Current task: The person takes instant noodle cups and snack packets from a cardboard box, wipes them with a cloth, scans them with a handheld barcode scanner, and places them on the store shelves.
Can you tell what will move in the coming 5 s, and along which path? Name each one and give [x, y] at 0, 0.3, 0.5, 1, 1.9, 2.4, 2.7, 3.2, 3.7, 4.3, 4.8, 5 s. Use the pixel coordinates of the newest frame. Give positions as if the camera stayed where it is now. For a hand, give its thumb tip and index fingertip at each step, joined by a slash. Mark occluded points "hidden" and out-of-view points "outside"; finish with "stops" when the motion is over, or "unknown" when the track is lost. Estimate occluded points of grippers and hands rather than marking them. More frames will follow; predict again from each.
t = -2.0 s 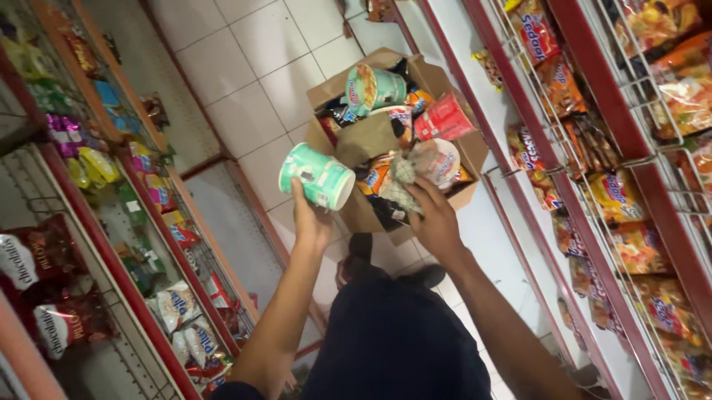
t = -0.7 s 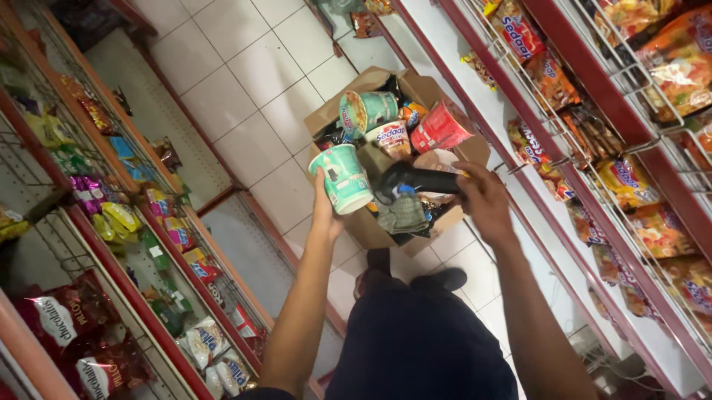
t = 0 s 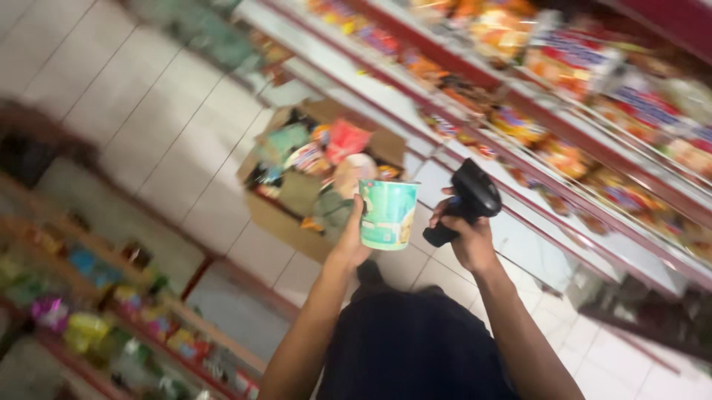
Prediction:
green noodle cup: [387, 214] [538, 228] [621, 273] outside [701, 314] [678, 313] [670, 304] outside outside outside outside outside
black barcode scanner: [467, 198] [587, 255] [649, 315] outside outside outside outside outside outside outside outside outside
left hand: [356, 197]/[384, 192] [523, 212]/[532, 188] [609, 268]/[615, 225] outside [692, 294]/[704, 300] [675, 281]/[677, 304] [666, 275]/[668, 292] [692, 351]/[710, 281] outside outside outside outside
right hand: [446, 219]/[449, 189] [549, 252]/[566, 240] [616, 303]/[636, 292] [678, 399]/outside outside/[672, 392] outside outside/[705, 398] outside outside outside outside outside

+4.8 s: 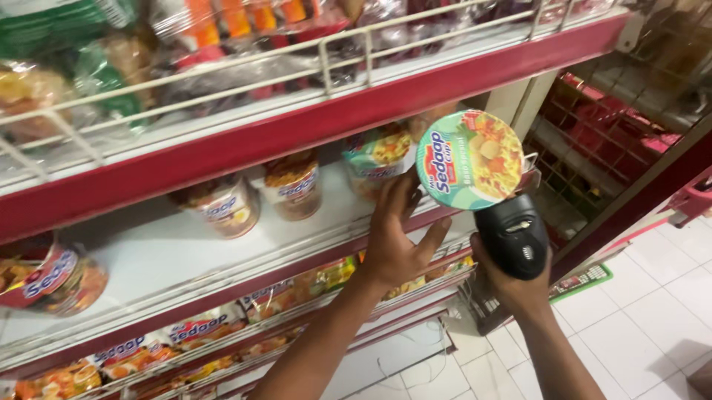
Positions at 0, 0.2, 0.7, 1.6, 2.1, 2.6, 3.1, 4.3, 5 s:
green noodle cup: [468, 161] [472, 142] [443, 141] [412, 175] hidden hidden hidden hidden hidden
black barcode scanner: [511, 236] [507, 204] [474, 189] [344, 320] outside outside outside outside outside
left hand: [447, 221]/[423, 168] [453, 207]/[426, 157] [451, 219]/[432, 182] [306, 351]/[306, 350] outside outside outside outside outside
right hand: [474, 247]/[487, 235] [470, 221]/[481, 213] [462, 214]/[466, 176] [335, 340]/[331, 326] outside outside outside outside outside

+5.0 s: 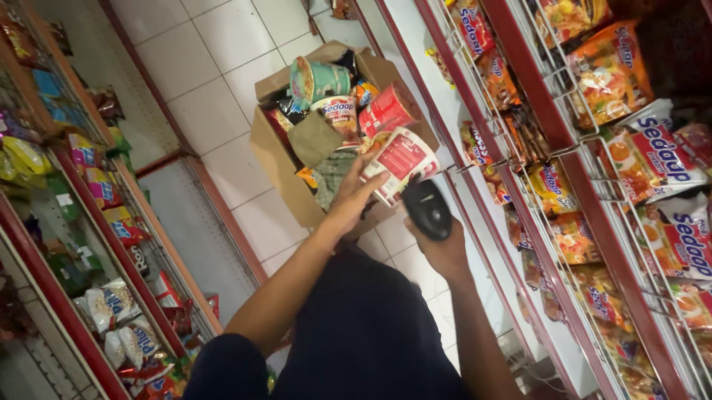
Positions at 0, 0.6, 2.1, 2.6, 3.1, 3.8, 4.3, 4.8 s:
green checkered cloth: [335, 178] [335, 178] [334, 178] [340, 168] [318, 171] [396, 172] [427, 178] [379, 178]
black barcode scanner: [427, 210] [405, 216] [389, 151] stops
white Sedaap Goreng noodle cup: [399, 167] [385, 160] [281, 177] [282, 179] [329, 148] [362, 176] [373, 178] [364, 183]
left hand: [385, 172]/[382, 149] [376, 172]/[366, 140] [265, 191]/[259, 180] [267, 193]/[260, 183] [337, 189]/[318, 163] [342, 183]/[337, 153] [370, 221]/[354, 157] [359, 200]/[354, 162]
right hand: [405, 220]/[416, 213] [390, 229]/[400, 215] [342, 194]/[341, 183] [347, 174]/[353, 166] [325, 189]/[327, 173] [383, 190]/[394, 156] [425, 180]/[430, 154] [393, 196]/[389, 187]

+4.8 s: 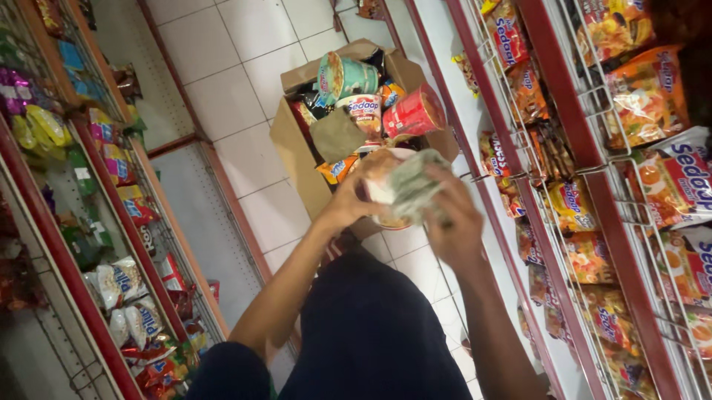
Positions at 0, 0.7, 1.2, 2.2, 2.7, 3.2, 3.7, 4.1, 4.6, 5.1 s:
green checkered cloth: [415, 184] [377, 174] stops
white Sedaap Goreng noodle cup: [387, 187] [323, 161] [521, 229] outside outside outside outside outside outside hidden
left hand: [382, 203]/[379, 165] [311, 170]/[319, 158] [505, 225]/[513, 181] outside outside outside outside outside outside outside
right hand: [423, 203]/[421, 194] [383, 186]/[392, 170] [543, 269]/[595, 239] outside outside outside outside outside outside outside

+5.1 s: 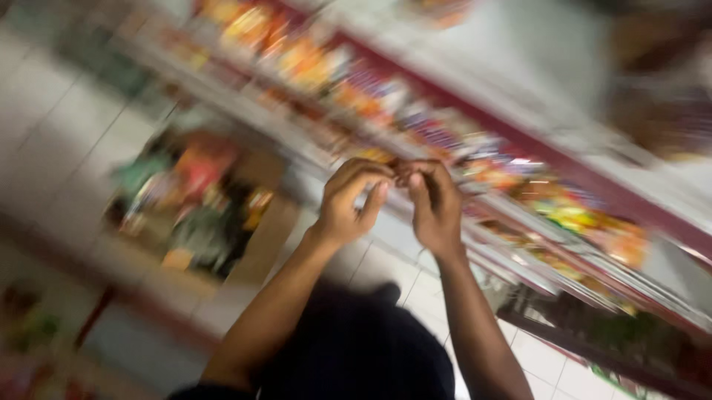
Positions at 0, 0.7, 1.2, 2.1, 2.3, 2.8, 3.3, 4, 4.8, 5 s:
green checkered cloth: [204, 237] [204, 237] [204, 237] [204, 237] [191, 226] [182, 245] [165, 218] [209, 207] [154, 231] [194, 204]
green noodle cup: [141, 174] [141, 174] [141, 173] [175, 226] [182, 259] [184, 271] [214, 238] [224, 220] [199, 243] [213, 232]
left hand: [386, 181]/[387, 179] [183, 238]/[177, 236] [139, 186]/[115, 187] [112, 235]/[118, 230] [134, 262]/[125, 259] [136, 278]/[145, 270] [159, 245]/[180, 224] [180, 242]/[185, 211] [198, 267]/[163, 223] [184, 269]/[168, 224]
right hand: [415, 177]/[408, 170] [233, 227]/[231, 216] [187, 214]/[185, 198] [151, 219]/[152, 196] [167, 250]/[172, 239] [174, 246]/[172, 229] [155, 254]/[146, 220] [200, 233]/[202, 202] [169, 265]/[155, 247] [198, 198]/[195, 193]

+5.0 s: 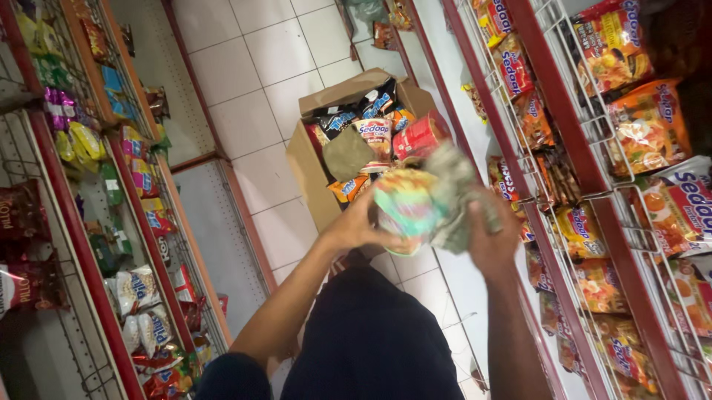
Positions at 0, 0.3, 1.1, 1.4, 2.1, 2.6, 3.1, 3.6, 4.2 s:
green checkered cloth: [458, 198] [438, 176] hidden hidden [367, 194] stops
black barcode scanner: [416, 177] [416, 177] [416, 177] [417, 187] [437, 240] [448, 240] [419, 189] [410, 177] [410, 177]
green noodle cup: [406, 208] [389, 181] [366, 187] [370, 188] [413, 184] [414, 188] [371, 184] [464, 211] outside
left hand: [397, 239]/[398, 184] [382, 195]/[399, 190] [347, 191]/[362, 187] [345, 187]/[370, 185] [382, 172]/[398, 172] [388, 179]/[395, 177] [364, 188]/[352, 171] [450, 238]/[444, 189] outside
right hand: [471, 198]/[464, 188] [420, 228]/[428, 197] [394, 218]/[400, 197] [406, 209]/[411, 200] [421, 253]/[430, 233] [431, 251]/[439, 236] [408, 208]/[410, 199] [495, 243]/[499, 217] outside

